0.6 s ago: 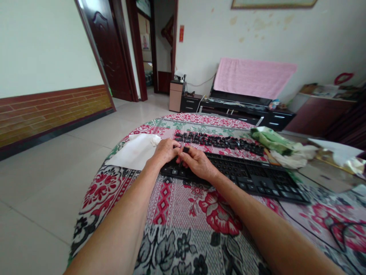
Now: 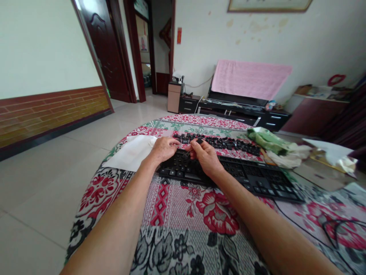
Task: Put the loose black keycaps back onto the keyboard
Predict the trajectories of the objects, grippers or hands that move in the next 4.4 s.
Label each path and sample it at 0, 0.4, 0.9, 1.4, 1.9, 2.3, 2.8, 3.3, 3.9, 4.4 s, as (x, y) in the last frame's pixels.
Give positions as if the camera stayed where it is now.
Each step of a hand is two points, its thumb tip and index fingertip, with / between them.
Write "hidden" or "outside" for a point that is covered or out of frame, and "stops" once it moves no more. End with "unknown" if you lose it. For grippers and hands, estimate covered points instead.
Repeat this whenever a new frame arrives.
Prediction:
black-handled keycap puller: (198, 143) (201, 144) (216, 138) (213, 141) (221, 142) (220, 140) (220, 141) (216, 141) (213, 142) (212, 141)
left hand: (177, 147)/(181, 145) (189, 156)/(193, 156) (186, 152)/(187, 152) (172, 150)/(175, 149) (175, 143)/(176, 140) (177, 143)/(175, 144) (174, 143)/(174, 142) (175, 145)/(174, 144) stops
right hand: (192, 141)/(191, 145) (195, 142)/(194, 146) (209, 135)/(206, 139) (206, 138)/(205, 142) (215, 138)/(212, 141) (214, 139)/(211, 142) (213, 138)/(211, 142) (210, 138)/(207, 142) (207, 139)/(205, 141) (206, 139)/(204, 142)

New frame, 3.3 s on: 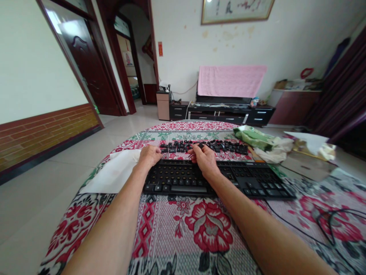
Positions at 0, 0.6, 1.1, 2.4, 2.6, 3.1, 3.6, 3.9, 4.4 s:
black-handled keycap puller: (200, 147) (197, 148) (196, 148) (181, 154) (178, 158) (176, 162) (177, 161) (178, 161) (176, 163)
left hand: (161, 155)/(161, 154) (162, 155)/(159, 155) (162, 155)/(159, 156) (162, 155)/(159, 157) (161, 155)/(159, 157) (157, 151)/(157, 155) (157, 150)/(158, 153) (161, 155)/(164, 157) (163, 159)/(166, 161)
right hand: (193, 145)/(192, 149) (191, 146)/(190, 149) (190, 146)/(188, 149) (174, 155)/(175, 160) (171, 160)/(172, 164) (170, 164)/(171, 168) stops

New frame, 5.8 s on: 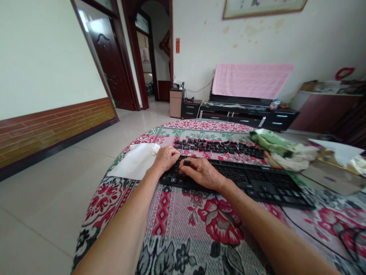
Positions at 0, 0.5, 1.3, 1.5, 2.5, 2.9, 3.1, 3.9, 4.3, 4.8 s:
black-handled keycap puller: (186, 164) (192, 157) (201, 149) (209, 143) (213, 146) (212, 145) (212, 146) (203, 151) (198, 161) (193, 164)
black keycap: hidden (185, 171) (190, 158) hidden hidden (180, 147) (181, 148) hidden hidden hidden
left hand: (178, 154)/(180, 158) (178, 154)/(180, 156) (187, 160)/(192, 156) (178, 151)/(180, 151) (181, 151)/(185, 152) (176, 146)/(181, 147) (177, 146)/(182, 147) (180, 155)/(183, 154) stops
right hand: (184, 168)/(181, 172) (187, 159)/(186, 165) (195, 149)/(193, 150) (203, 143)/(201, 143) (207, 143)/(205, 145) (206, 143)/(204, 145) (207, 143)/(204, 146) (198, 154)/(195, 155) (193, 165)/(191, 166) (190, 169)/(188, 172)

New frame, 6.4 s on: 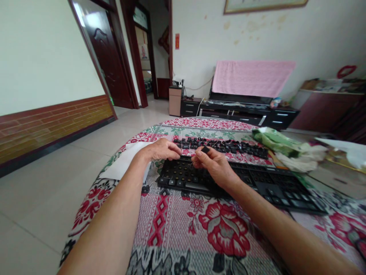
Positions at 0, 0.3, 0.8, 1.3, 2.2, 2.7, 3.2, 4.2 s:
black-handled keycap puller: (204, 150) (209, 148) (208, 148) (213, 146) (214, 148) stops
black keycap: (193, 163) (193, 160) (191, 154) (184, 147) (180, 146) hidden hidden hidden
left hand: (178, 158)/(182, 156) (190, 164)/(196, 159) (186, 156)/(192, 155) (180, 150)/(185, 148) (186, 148)/(187, 146) (186, 151)/(187, 150) (183, 150)/(186, 150) (171, 152)/(176, 151)
right hand: (197, 151)/(197, 156) (201, 147)/(200, 152) (200, 149)/(197, 149) (205, 145)/(204, 146) (206, 147)/(205, 148) stops

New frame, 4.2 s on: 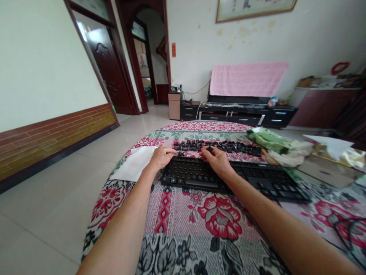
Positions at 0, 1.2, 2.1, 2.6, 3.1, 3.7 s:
left hand: (172, 154)/(177, 153) (168, 154)/(175, 154) (171, 155)/(175, 154) (170, 157)/(177, 155) (169, 157)/(176, 156) (170, 146)/(172, 145)

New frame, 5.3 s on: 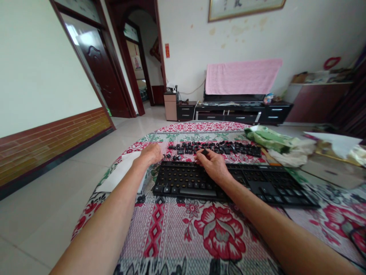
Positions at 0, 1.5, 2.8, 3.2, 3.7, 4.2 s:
left hand: (163, 158)/(162, 160) (171, 160)/(173, 157) (163, 157)/(164, 159) (164, 155)/(163, 158) (165, 156)/(168, 155) (166, 156)/(168, 153)

